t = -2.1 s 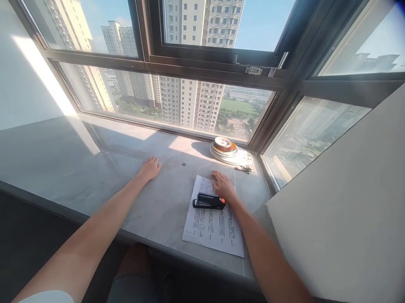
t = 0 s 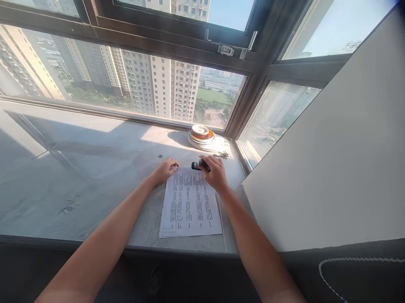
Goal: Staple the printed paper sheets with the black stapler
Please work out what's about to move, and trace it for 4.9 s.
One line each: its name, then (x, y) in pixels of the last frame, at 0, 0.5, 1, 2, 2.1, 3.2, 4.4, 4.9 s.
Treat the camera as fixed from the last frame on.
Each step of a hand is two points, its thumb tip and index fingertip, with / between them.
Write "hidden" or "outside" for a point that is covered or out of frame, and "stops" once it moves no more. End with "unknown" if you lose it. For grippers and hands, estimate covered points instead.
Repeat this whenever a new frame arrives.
black stapler: (202, 165) (205, 167) (205, 166) (206, 167) (206, 168) (186, 176) (185, 180) (183, 180)
printed paper sheets: (190, 201) (190, 205) (184, 209) (183, 209) (182, 210) (185, 203) (182, 209) (182, 209)
left hand: (177, 167)/(179, 169) (180, 169)/(183, 170) (182, 170)/(184, 173) (179, 168)/(182, 172) (179, 168)/(182, 172) (176, 167)/(180, 166) (170, 154)/(174, 159) (170, 153)/(174, 159)
right hand: (200, 166)/(198, 158) (204, 167)/(199, 160) (202, 167)/(198, 160) (196, 167)/(194, 172) (194, 169)/(192, 173) (185, 180)/(187, 176) (201, 178)/(189, 175) (193, 176)/(185, 171)

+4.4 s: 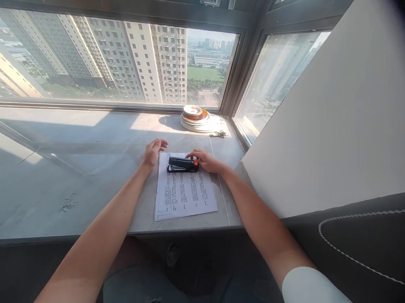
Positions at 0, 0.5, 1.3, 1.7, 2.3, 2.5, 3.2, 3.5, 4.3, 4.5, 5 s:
black stapler: (183, 165) (180, 165) (182, 151) (191, 149) (184, 169) (184, 170) (184, 170) (184, 170) (186, 165) (192, 154) (194, 152)
left hand: (162, 139)/(168, 144) (161, 139)/(168, 145) (161, 136)/(172, 139) (160, 140)/(164, 139) (168, 143)/(167, 135) (171, 148)/(168, 137) (170, 143)/(170, 141) (156, 150)/(158, 144) (162, 143)/(161, 141) (165, 143)/(164, 138) (177, 151)/(178, 150)
right hand: (199, 160)/(185, 159) (189, 159)/(181, 155) (187, 156)/(174, 153) (192, 153)/(185, 146) (185, 174)/(182, 166) (181, 159)/(178, 151) (191, 148)/(189, 151) (214, 146)/(213, 147) (185, 169)/(182, 161) (190, 158)/(190, 150) (193, 156)/(192, 148)

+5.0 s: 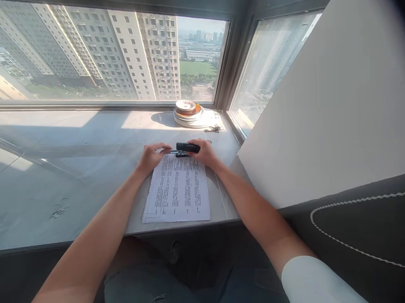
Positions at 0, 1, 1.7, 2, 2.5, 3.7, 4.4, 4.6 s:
black stapler: (188, 149) (188, 150) (184, 155) (172, 160) (197, 163) (165, 174) (177, 170) (193, 143)
printed paper sheets: (178, 188) (178, 188) (178, 188) (178, 188) (178, 188) (178, 188) (188, 189) (184, 187)
left hand: (170, 149)/(172, 148) (175, 154)/(175, 150) (178, 160)/(175, 147) (155, 139)/(160, 139) (151, 136)/(158, 142) (109, 134)/(111, 150) (175, 156)/(176, 156) (175, 154)/(176, 155)
right hand: (187, 153)/(186, 145) (187, 154)/(185, 146) (183, 159)/(182, 151) (172, 166)/(171, 155) (200, 161)/(198, 155) (173, 156)/(170, 149) (177, 171)/(168, 163) (191, 146)/(188, 139)

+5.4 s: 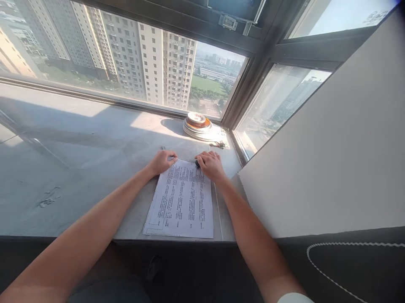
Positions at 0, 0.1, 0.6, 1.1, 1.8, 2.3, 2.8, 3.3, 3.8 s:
black stapler: (205, 161) (205, 161) (207, 159) (208, 152) (196, 160) (185, 164) (189, 157) (194, 155) (211, 172)
small strip of staples: (163, 147) (163, 147) (163, 147) hidden hidden hidden (169, 155) (164, 163) hidden
left hand: (178, 159)/(178, 161) (177, 159)/(178, 161) (178, 161)/(179, 163) (164, 153)/(169, 152) (155, 144)/(155, 144) (163, 146)/(169, 147) (165, 145)/(175, 145) (164, 146)/(169, 147) (167, 143)/(161, 153)
right hand: (199, 156)/(197, 163) (198, 158)/(195, 162) (204, 161)/(204, 157) (207, 152)/(210, 153) (202, 153)/(193, 154) (192, 164)/(181, 157) (193, 169)/(186, 150) (199, 164)/(192, 145) (208, 180)/(207, 179)

